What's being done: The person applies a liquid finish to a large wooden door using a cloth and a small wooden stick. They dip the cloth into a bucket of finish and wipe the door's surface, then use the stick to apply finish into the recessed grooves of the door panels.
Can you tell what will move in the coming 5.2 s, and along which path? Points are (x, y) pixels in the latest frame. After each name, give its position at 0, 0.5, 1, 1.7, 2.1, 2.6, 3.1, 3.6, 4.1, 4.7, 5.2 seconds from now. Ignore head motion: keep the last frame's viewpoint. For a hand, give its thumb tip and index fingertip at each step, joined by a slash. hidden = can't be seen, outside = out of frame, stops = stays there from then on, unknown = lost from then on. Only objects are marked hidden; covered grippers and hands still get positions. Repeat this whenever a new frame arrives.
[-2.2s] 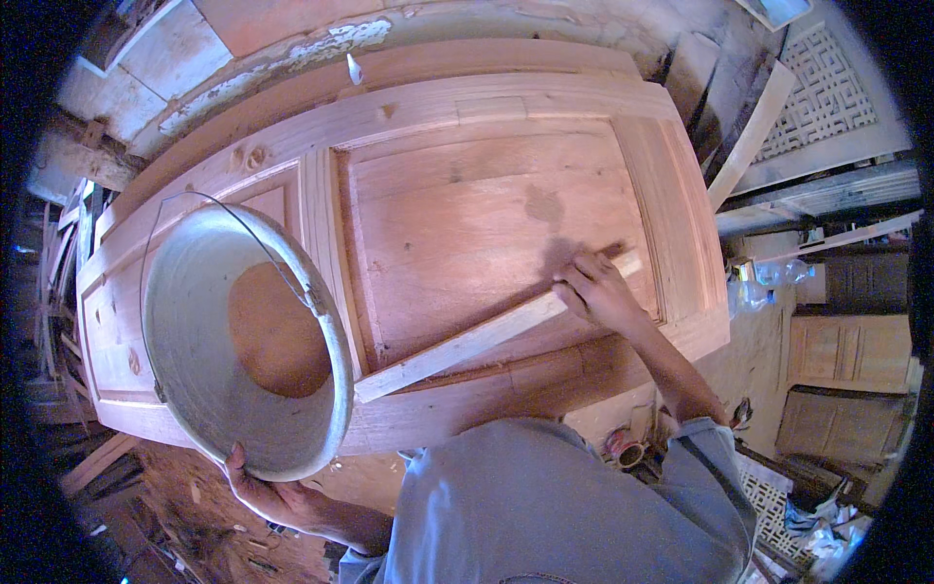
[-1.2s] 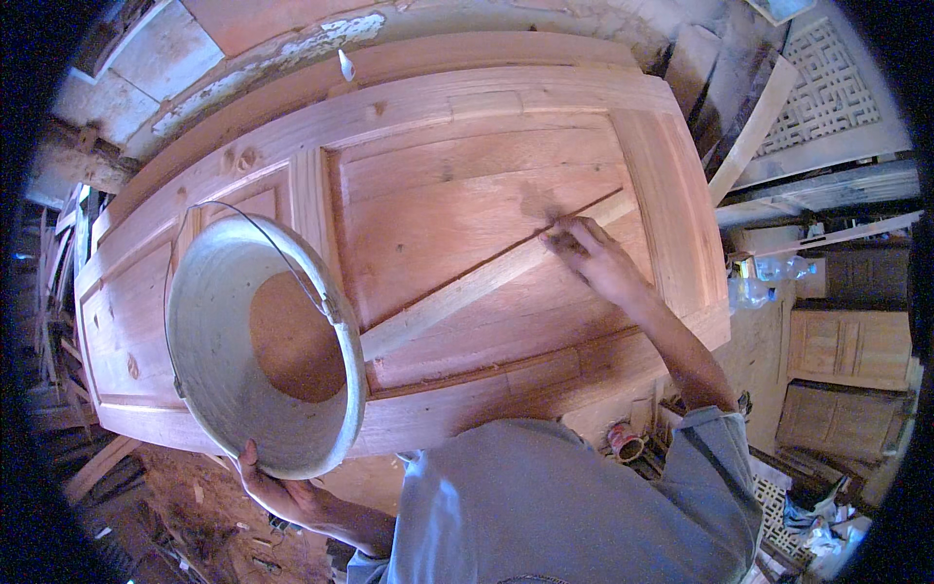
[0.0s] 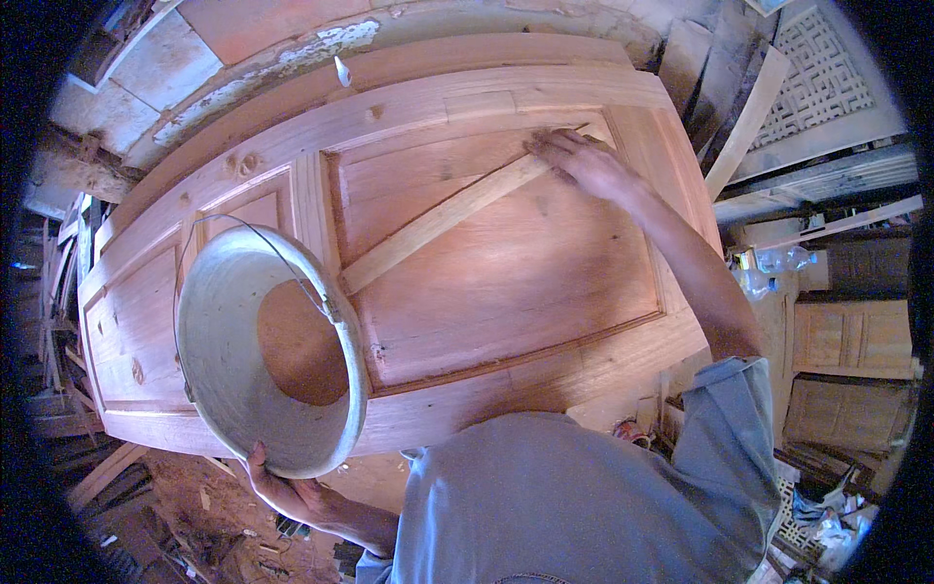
pale plastic bucket with wire handle: (271, 350) (271, 355) (271, 351) (280, 367) (280, 369) (294, 405) (421, 432) (470, 307) (482, 257) stops
long flat wooden stick: (470, 200) (481, 227) (491, 250) (488, 240) (478, 206) (490, 214) (482, 173) (702, 97) (601, 212) outside (379, 465)
left hand: (295, 476)/(255, 448) (286, 466)/(261, 454) (274, 456)/(255, 444) (282, 474)/(260, 457) (309, 483)/(274, 465) (332, 514)/(298, 496) (433, 505)/(379, 487) (464, 364)/(404, 356) (459, 434)/(396, 407) (406, 572)/(394, 554) (362, 583)/(336, 566)
right hand: (556, 169)/(534, 145) (594, 199)/(580, 175) (598, 247)/(574, 224) (594, 233)/(571, 213) (584, 198)/(559, 179) (590, 225)/(568, 199) (588, 183)/(574, 165) (723, 213)/(712, 191) (652, 395)/(639, 347) (433, 569)/(386, 569) (411, 498)/(402, 470)

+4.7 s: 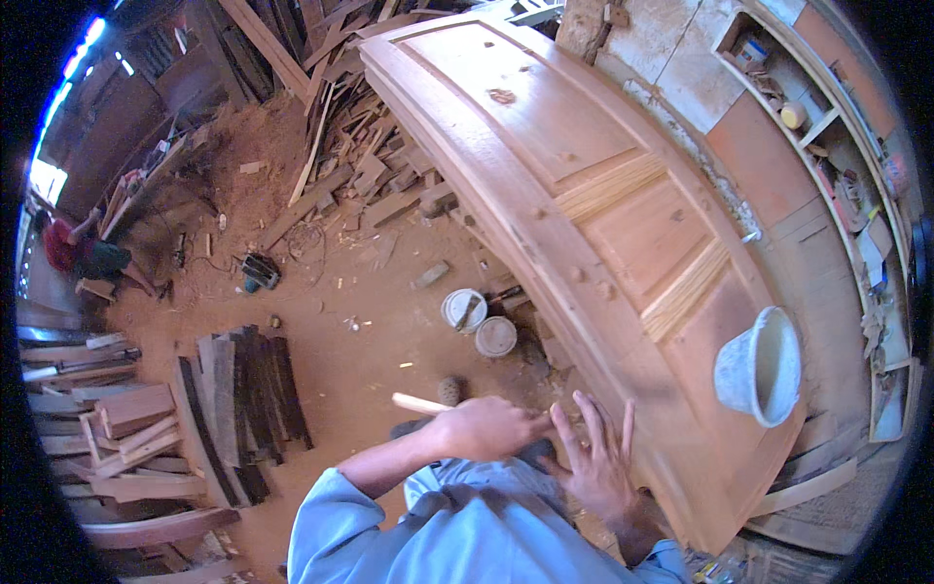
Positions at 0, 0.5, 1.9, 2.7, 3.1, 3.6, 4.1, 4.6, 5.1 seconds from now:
long flat wooden stick: (435, 407) (606, 370) (585, 391) (560, 343) (568, 349) (586, 362) (566, 340) (550, 326) (566, 340)
left hand: (524, 440)/(548, 418) (518, 397)/(532, 359) (413, 277)/(415, 281) (394, 268)/(393, 271) (398, 257)/(397, 262) stops
right hand: (548, 464)/(563, 416) (580, 410)/(615, 390) (598, 391)/(587, 381) (540, 349)/(573, 348) (546, 358)/(579, 351) (559, 364)/(594, 361) (543, 348)/(575, 343) (525, 338)/(559, 327) (541, 347)/(575, 340)

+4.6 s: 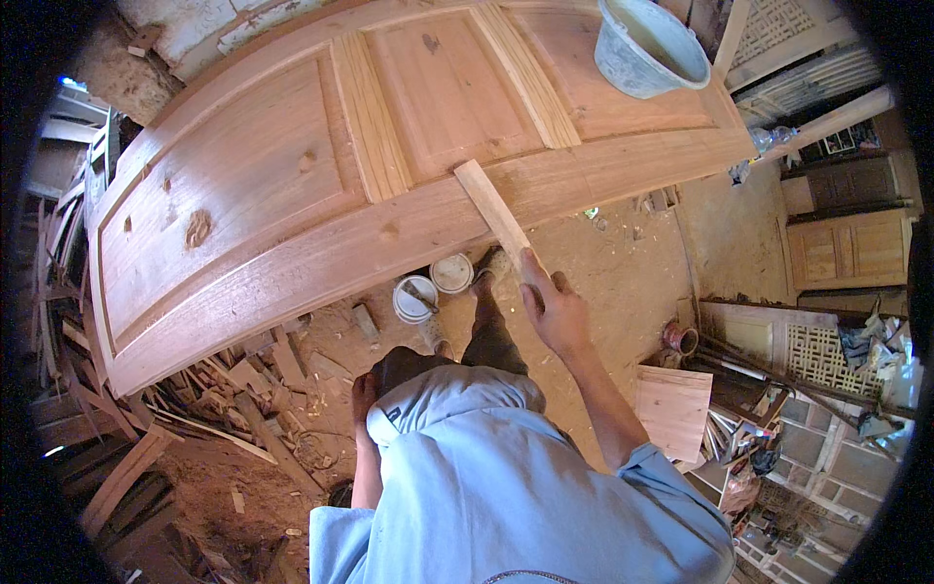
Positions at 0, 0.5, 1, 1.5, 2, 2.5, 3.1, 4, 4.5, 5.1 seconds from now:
long flat wooden stick: (524, 260) (545, 246) (552, 249) (556, 249) (563, 241) (522, 247) (520, 250) (587, 237) (562, 236) (579, 220)
right hand: (528, 291)/(531, 251) (542, 275)/(549, 238) (548, 270)/(559, 238) (552, 273)/(559, 239) (554, 266)/(566, 232) (521, 276)/(530, 239) (522, 278)/(527, 239) (579, 256)/(593, 225) (557, 262)/(567, 227) (573, 246)/(583, 214)

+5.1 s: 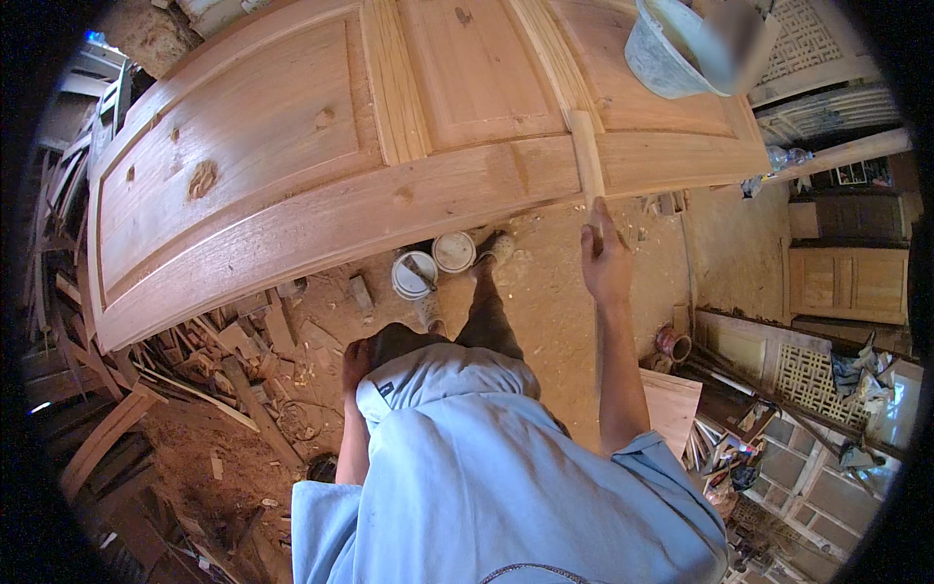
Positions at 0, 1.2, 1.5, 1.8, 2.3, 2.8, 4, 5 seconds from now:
long flat wooden stick: (597, 209) (574, 220) (540, 232) (564, 221) (517, 233) (512, 236) (477, 265) (478, 258)
right hand: (588, 234)/(601, 203) (562, 246)/(577, 212) (534, 259)/(545, 223) (552, 247)/(569, 212) (518, 262)/(531, 226) (511, 266)/(523, 228) (479, 293)/(479, 252) (470, 285)/(479, 243)

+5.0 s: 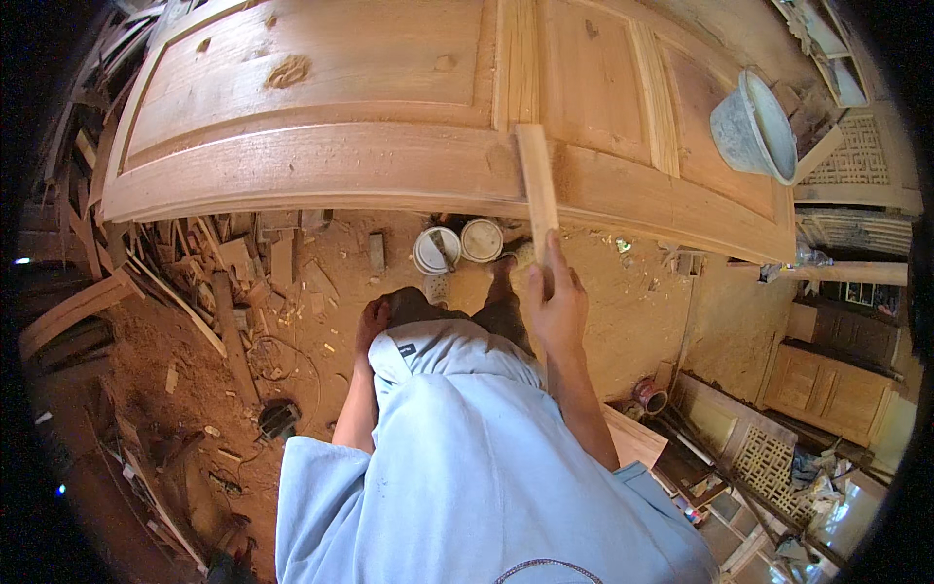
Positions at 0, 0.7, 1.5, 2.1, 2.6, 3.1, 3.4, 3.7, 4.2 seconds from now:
long flat wooden stick: (547, 245) (517, 235) (527, 232) (532, 229) (549, 230) (590, 234) (660, 214) (689, 156) (635, 45)
left hand: (386, 304)/(384, 302) (380, 305)/(379, 305) (376, 308)/(375, 306) (376, 319)/(373, 317) (375, 336)/(372, 335) (364, 320)/(369, 323) (346, 252)/(367, 260) (525, 70)/(517, 64) (513, 43)/(487, 21)
right hand: (530, 268)/(554, 231) (512, 268)/(527, 228) (517, 260)/(534, 223) (518, 257)/(532, 221) (539, 256)/(554, 227) (582, 248)/(598, 225) (652, 229)/(669, 210) (680, 174)/(695, 155) (637, 57)/(646, 41)

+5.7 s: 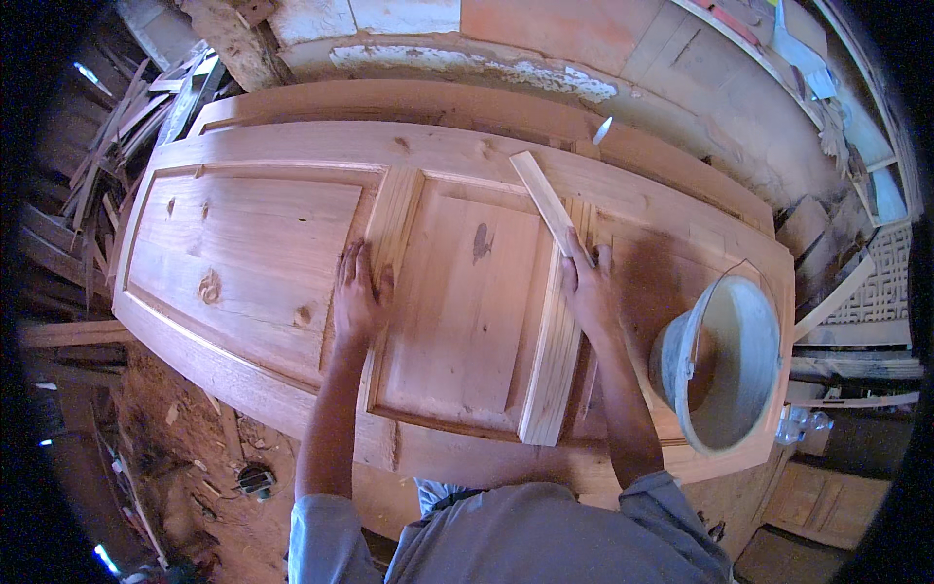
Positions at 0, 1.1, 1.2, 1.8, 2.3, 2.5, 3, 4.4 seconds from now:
long flat wooden stick: (566, 237) (570, 228) (563, 229) (557, 210) (569, 193) (548, 196) (552, 188) (542, 180)
right hand: (567, 264)/(573, 230) (564, 259)/(574, 228) (562, 259)/(571, 230) (555, 232)/(563, 209) (566, 217)/(571, 193) (545, 220)/(555, 198) (544, 210)/(551, 185) (532, 199)/(541, 179)

